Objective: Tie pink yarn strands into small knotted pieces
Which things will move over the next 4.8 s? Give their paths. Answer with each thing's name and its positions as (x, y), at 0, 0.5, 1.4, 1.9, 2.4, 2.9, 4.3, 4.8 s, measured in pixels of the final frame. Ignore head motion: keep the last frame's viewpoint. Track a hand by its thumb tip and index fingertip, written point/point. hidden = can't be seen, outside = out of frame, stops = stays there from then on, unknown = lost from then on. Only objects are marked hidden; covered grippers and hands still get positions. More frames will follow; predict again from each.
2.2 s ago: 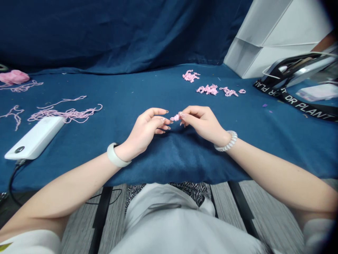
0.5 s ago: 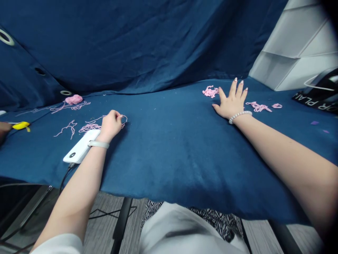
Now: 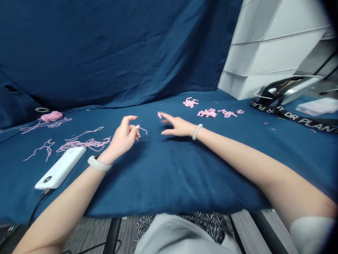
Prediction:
pink yarn strand: (137, 128) (161, 140) (181, 135) (180, 132) (187, 140) (199, 142) (190, 149) (185, 151)
tiny pink yarn scrap: hidden (135, 141) (136, 145) (136, 145) (136, 145) (136, 145) (138, 144) (177, 111)
left hand: (139, 126)/(137, 118) (164, 137)/(162, 128) (168, 141)/(170, 138) (165, 136)/(165, 146) (174, 159)/(172, 160) (187, 184)/(181, 179) (138, 144)/(135, 144) (179, 112)/(174, 115)
right hand: (164, 134)/(160, 114) (162, 146)/(164, 142) (189, 123)/(195, 132) (191, 123)/(194, 130) (194, 115)/(194, 126) (213, 100)/(211, 115) (188, 132)/(185, 129) (184, 136)/(180, 134)

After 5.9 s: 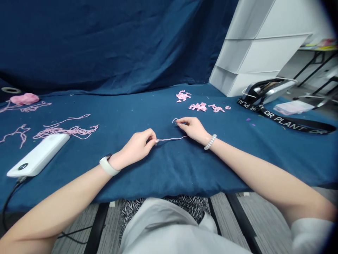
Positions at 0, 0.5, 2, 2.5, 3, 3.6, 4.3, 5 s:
pink yarn strand: (173, 139) (159, 135) (160, 138) (158, 136) (156, 135) (157, 139) (156, 139) (163, 148)
left hand: (157, 140)/(155, 142) (160, 139)/(158, 138) (161, 140)/(162, 139) (155, 132)/(152, 135) (156, 133)/(156, 130) (159, 136)/(159, 137) (158, 136)/(157, 138) (164, 143)/(161, 147)
right hand: (178, 124)/(174, 123) (162, 138)/(158, 138) (162, 142)/(162, 146) (163, 139)/(158, 134) (164, 144)/(155, 138) (161, 151)/(155, 150) (160, 154)/(154, 152) (161, 143)/(155, 142)

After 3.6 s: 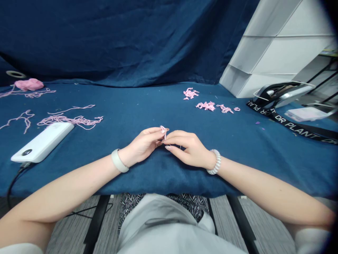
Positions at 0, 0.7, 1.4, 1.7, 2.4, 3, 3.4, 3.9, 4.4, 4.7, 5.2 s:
pink yarn strand: (165, 135) (164, 135) (170, 145) (171, 146) (173, 147) (171, 145) (163, 133) (157, 137) (154, 144) (158, 143) (161, 144)
left hand: (167, 132)/(167, 133) (167, 132)/(165, 135) (172, 140)/(169, 143) (175, 145)/(170, 150) (176, 144)/(175, 147) (169, 133)/(169, 132) (162, 126)/(163, 127) (159, 123)/(158, 123) (167, 130)/(165, 130) (166, 131)/(164, 130) (167, 132)/(166, 132)
right hand: (169, 147)/(162, 146) (167, 151)/(161, 148) (169, 140)/(163, 138) (170, 144)/(166, 146) (170, 135)/(173, 141) (172, 123)/(172, 129) (164, 141)/(163, 149) (169, 141)/(166, 143) (169, 143)/(172, 147) (157, 150)/(155, 147) (157, 146)/(159, 151)

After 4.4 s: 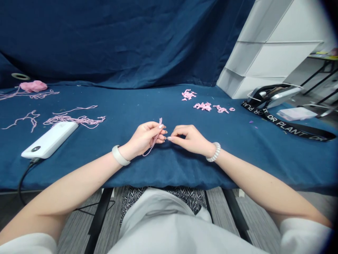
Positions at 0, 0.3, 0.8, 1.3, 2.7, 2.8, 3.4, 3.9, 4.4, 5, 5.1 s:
pink yarn strand: (154, 140) (157, 140) (161, 140) (156, 134) (169, 143) (169, 144) (168, 139) (169, 141) (171, 140) stops
left hand: (166, 127)/(164, 128) (165, 127)/(163, 127) (166, 129)/(164, 129) (158, 121)/(158, 121) (174, 143)/(173, 148) (175, 143)/(173, 148) (174, 140)/(172, 144) (174, 141)/(170, 147) stops
right hand: (168, 140)/(171, 143) (157, 145)/(155, 143) (156, 142)/(159, 147) (162, 142)/(164, 149) (173, 137)/(175, 141) (173, 137)/(174, 142) (175, 130)/(173, 134) (170, 136)/(172, 141) (172, 134)/(175, 140) (172, 131)/(175, 139) (173, 128)/(175, 138)

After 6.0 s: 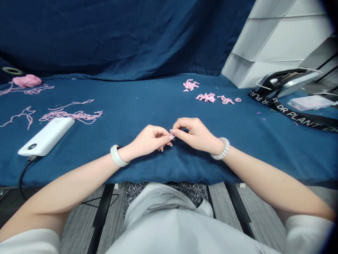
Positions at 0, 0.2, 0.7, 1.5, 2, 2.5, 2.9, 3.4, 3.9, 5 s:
pink yarn strand: (172, 136) (172, 135) (171, 135) (171, 136) (171, 135) (171, 138) (171, 141) (171, 136) (172, 129) (171, 129)
left hand: (176, 138)/(171, 144) (175, 137)/(171, 143) (174, 136)/(171, 142) (176, 140)/(173, 146) (175, 138)/(172, 142) (177, 141)/(173, 145) (174, 148)/(176, 149) (176, 139)/(174, 141) (172, 134)/(172, 135) (172, 139)/(173, 137)
right hand: (172, 131)/(176, 136) (172, 130)/(176, 135) (171, 132)/(175, 137) (171, 131)/(175, 136) (173, 133)/(166, 130) (171, 141)/(169, 141) (170, 134)/(172, 138) (172, 127)/(176, 132) (176, 119)/(179, 126) (168, 127)/(173, 133)

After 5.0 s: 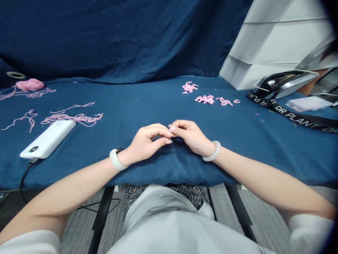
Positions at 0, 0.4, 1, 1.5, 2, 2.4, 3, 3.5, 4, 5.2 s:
pink yarn strand: (171, 131) (166, 128) (167, 131) (169, 141) (169, 146) (169, 138) (170, 144) (168, 134) stops
left hand: (171, 140)/(172, 139) (166, 131)/(167, 129) (170, 132)/(162, 131) (173, 143)/(167, 139) (173, 149)/(172, 143) (172, 140)/(166, 141) (174, 143)/(169, 143) (170, 132)/(164, 134) (170, 132)/(165, 132) (172, 135)/(163, 136)
right hand: (167, 129)/(173, 134) (168, 127)/(173, 133) (170, 129)/(171, 133) (169, 140)/(169, 142) (166, 148)/(167, 111) (167, 139)/(172, 108) (167, 134)/(174, 145) (170, 129)/(172, 136) (170, 133)/(172, 138) (174, 137)/(174, 138)

